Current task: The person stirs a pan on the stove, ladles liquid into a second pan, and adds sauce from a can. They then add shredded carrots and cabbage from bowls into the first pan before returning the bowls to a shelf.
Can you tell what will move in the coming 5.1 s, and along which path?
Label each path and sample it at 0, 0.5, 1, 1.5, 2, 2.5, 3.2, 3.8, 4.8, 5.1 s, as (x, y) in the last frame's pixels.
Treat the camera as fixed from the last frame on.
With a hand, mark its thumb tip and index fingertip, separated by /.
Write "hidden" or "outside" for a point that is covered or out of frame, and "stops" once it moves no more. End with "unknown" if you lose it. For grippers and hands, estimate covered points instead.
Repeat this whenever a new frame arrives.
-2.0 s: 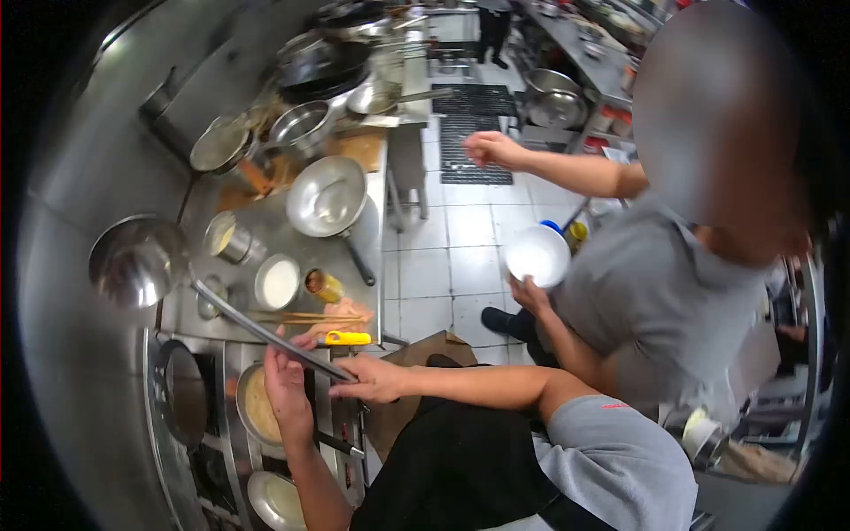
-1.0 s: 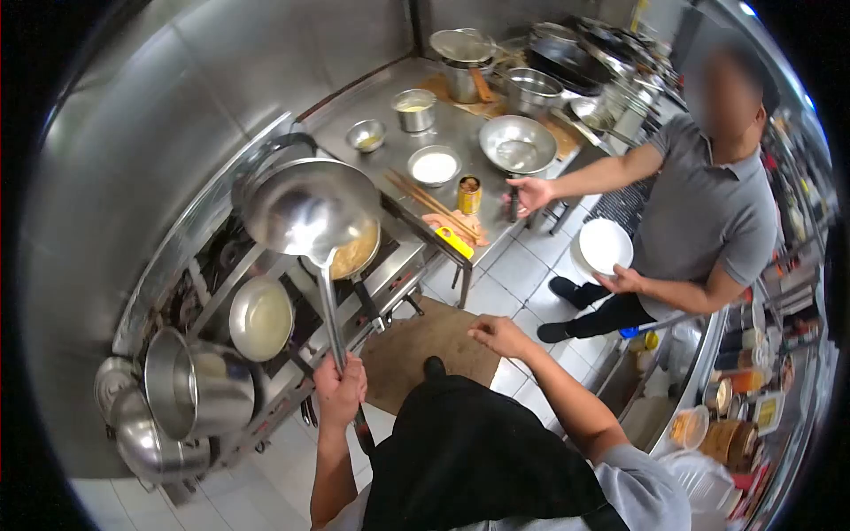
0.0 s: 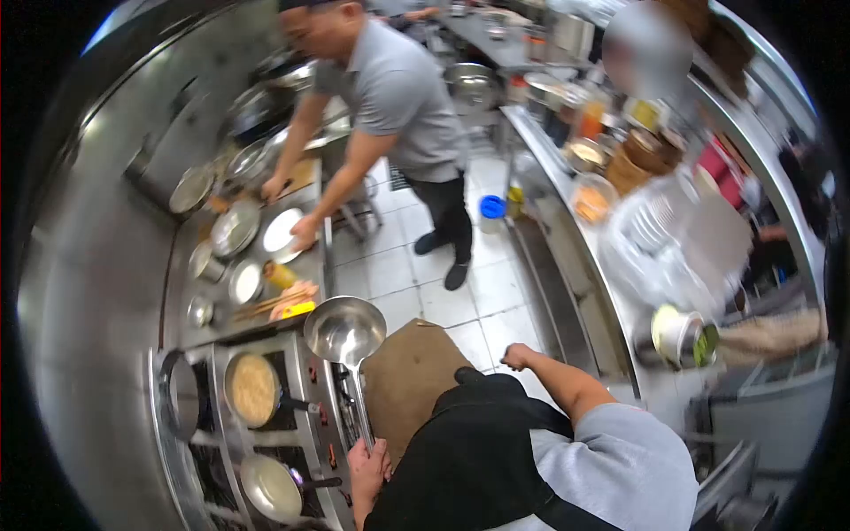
long steel ladle: (353, 366) (468, 362) (532, 276) (545, 278) (474, 369) (489, 411) (509, 468) (494, 444) (464, 338) (478, 288)
left hand: (383, 438)/(382, 448) (452, 410)/(442, 420) (515, 328)/(505, 340) (522, 317)/(514, 328) (456, 383)/(447, 388) (449, 425)/(441, 428) (488, 481)/(483, 481) (475, 463)/(472, 468) (463, 362)/(449, 372) (468, 318)/(456, 325)
right hand: (500, 363)/(510, 368) (546, 385)/(548, 388) (608, 217)/(608, 213) (567, 286)/(565, 288) (554, 452)/(553, 453) (537, 491)/(538, 497) outside (550, 514)/(547, 518) (555, 377)/(552, 376) (590, 286)/(589, 281)

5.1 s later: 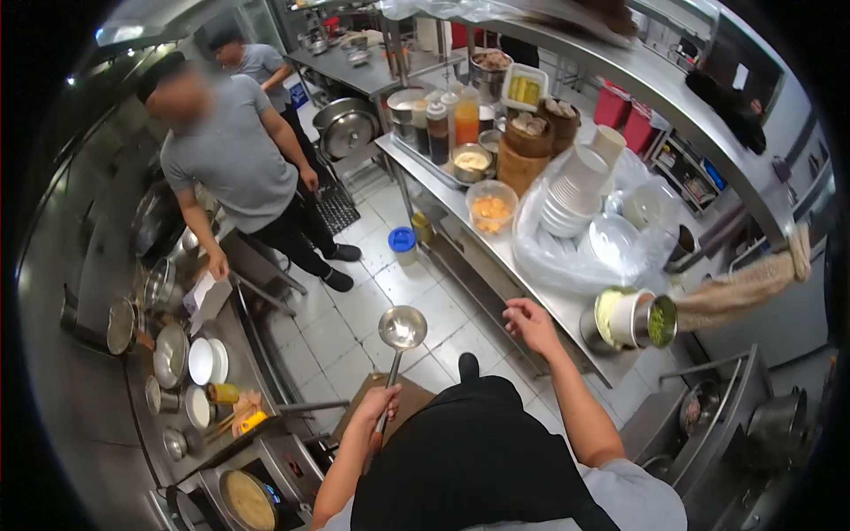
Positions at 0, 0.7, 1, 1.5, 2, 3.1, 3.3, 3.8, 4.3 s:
long steel ladle: (398, 353) (382, 226) (387, 191) (395, 171) (397, 168) (405, 161) stops
small metal spoon: hidden (472, 161) (472, 158) (482, 174) (487, 177) (487, 144) (487, 146) (494, 155) (493, 153)
left hand: (400, 385)/(391, 397) (378, 263)/(369, 277) (368, 223)/(355, 232) (365, 195)/(352, 201) (364, 190)/(353, 195) (366, 175)/(355, 179) stops
right hand: (511, 311)/(509, 306) (478, 161)/(481, 161) (476, 158)/(476, 160) (488, 172)/(483, 173) (501, 180)/(494, 180) (493, 150)/(493, 151) (495, 157)/(496, 157) (499, 165)/(500, 165) (496, 164)/(500, 164)

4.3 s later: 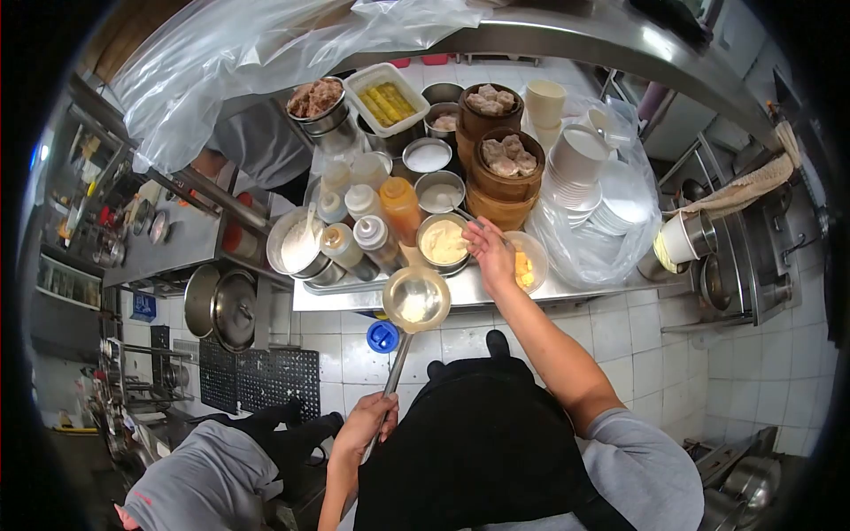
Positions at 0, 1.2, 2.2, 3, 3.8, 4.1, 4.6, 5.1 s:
long steel ladle: (405, 337) (402, 341) (390, 341) (386, 343) (364, 364) (343, 371) (324, 384) (320, 395)
small metal spoon: (464, 214) (429, 167) (428, 168) (449, 281) (457, 258) (449, 264) (437, 275) (437, 275)
squeeze bottle of brown sauce with a stained cap: (345, 250) (345, 250) (345, 250) (345, 250) (345, 250) (345, 250) (345, 250) (345, 277)
left hand: (395, 395)/(395, 413) (392, 400)/(392, 420) (379, 401)/(377, 418) (372, 396)/(370, 411) (359, 415)/(360, 429) (348, 421)/(351, 435) (338, 428)/(345, 440) (343, 436)/(352, 447)
right hand: (487, 227)/(480, 219) (438, 180)/(436, 172) (449, 173)/(441, 169) (497, 294)/(480, 282) (477, 260)/(481, 268) (370, 299)/(370, 264) (323, 275)/(306, 231) (328, 312)/(309, 278)

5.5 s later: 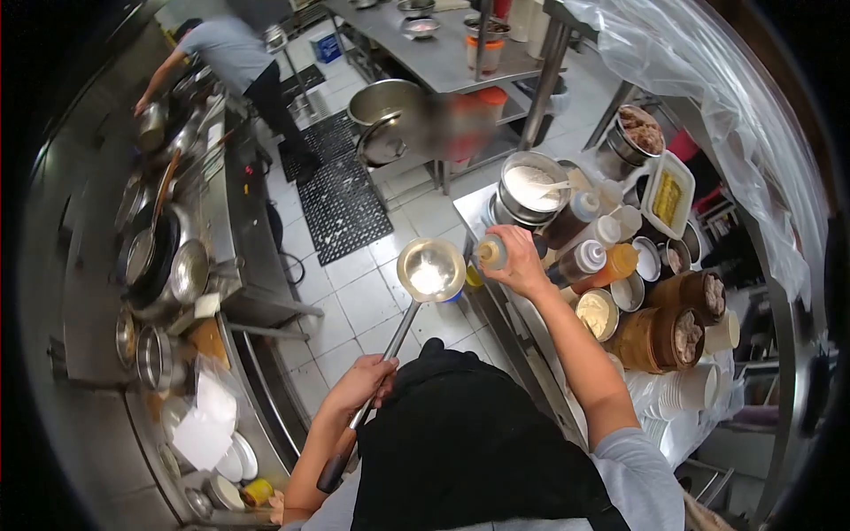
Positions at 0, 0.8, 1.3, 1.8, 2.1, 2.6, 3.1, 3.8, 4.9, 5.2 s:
long steel ladle: (413, 308) (417, 338) (412, 339) (411, 341) (411, 341) (416, 322) (425, 336) (264, 498) outside outside
squeeze bottle of brown sauce with a stained cap: (494, 252) (506, 256) (507, 256) (507, 255) (508, 255) (509, 231) (545, 240) hidden hidden hidden
left hand: (396, 361)/(390, 378) (417, 383)/(415, 400) (412, 384)/(410, 402) (410, 387)/(408, 405) (410, 387)/(407, 405) (407, 376)/(406, 393) (419, 389)/(420, 406) (304, 493)/(317, 499) outside (481, 530)/outside
right hand: (486, 266)/(492, 232) (467, 277)/(463, 273) (470, 293)/(462, 271) (471, 293)/(463, 270) (472, 293)/(465, 269) (503, 260)/(511, 227) (552, 235)/(562, 201) outside/(358, 530) outside outside

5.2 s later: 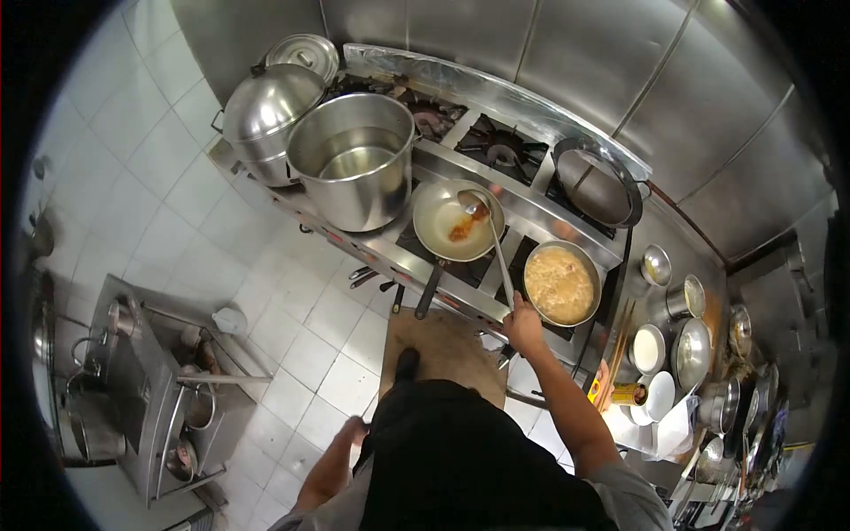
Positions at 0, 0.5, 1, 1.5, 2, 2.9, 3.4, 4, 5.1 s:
long steel ladle: (495, 236) (457, 243) (490, 219) (448, 242) (462, 236) (488, 225) (450, 242) (490, 216) (460, 227)
left hand: (371, 439)/(370, 428) (396, 306)/(400, 318) (432, 289)/(437, 301) (423, 298)/(426, 308) (348, 353)/(334, 359) (432, 288)/(438, 300) (414, 282)/(414, 296) (401, 279)/(401, 296) (376, 288)/(382, 307)
right hand: (510, 316)/(520, 295) (471, 304)/(467, 303) (491, 315)/(506, 289) (463, 312)/(460, 308) (474, 304)/(472, 302) (486, 310)/(502, 285) (464, 306)/(462, 305) (487, 306)/(496, 285) (464, 301)/(472, 290)

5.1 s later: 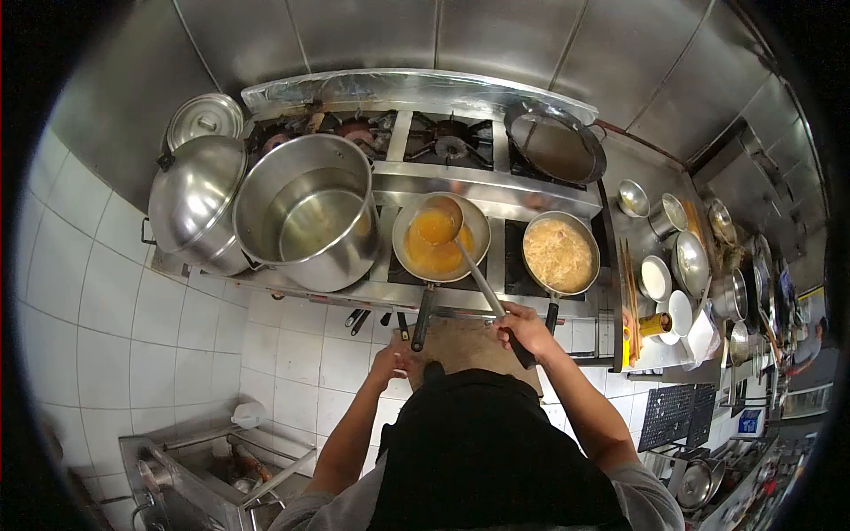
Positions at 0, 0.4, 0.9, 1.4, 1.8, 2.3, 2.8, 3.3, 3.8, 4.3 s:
long steel ladle: (462, 250) (482, 211) (482, 245) (473, 262) (498, 224) (486, 249) (472, 266) (506, 214) (477, 244) (506, 257)
left hand: (395, 338)/(406, 352) (396, 386)/(390, 396) (392, 384)/(387, 395) (390, 386)/(385, 394) (391, 388)/(385, 395) (393, 386)/(388, 395) (392, 397)/(384, 401) (394, 385)/(387, 391) (395, 385)/(386, 398) (400, 390)/(391, 396)
right hand: (500, 323)/(497, 306) (515, 312)/(513, 284) (508, 325)/(512, 298) (504, 325)/(494, 321) (524, 319)/(524, 292) (511, 328)/(513, 300) (501, 333)/(495, 327) (532, 326)/(532, 294) (505, 343)/(509, 322) (524, 349)/(517, 335)

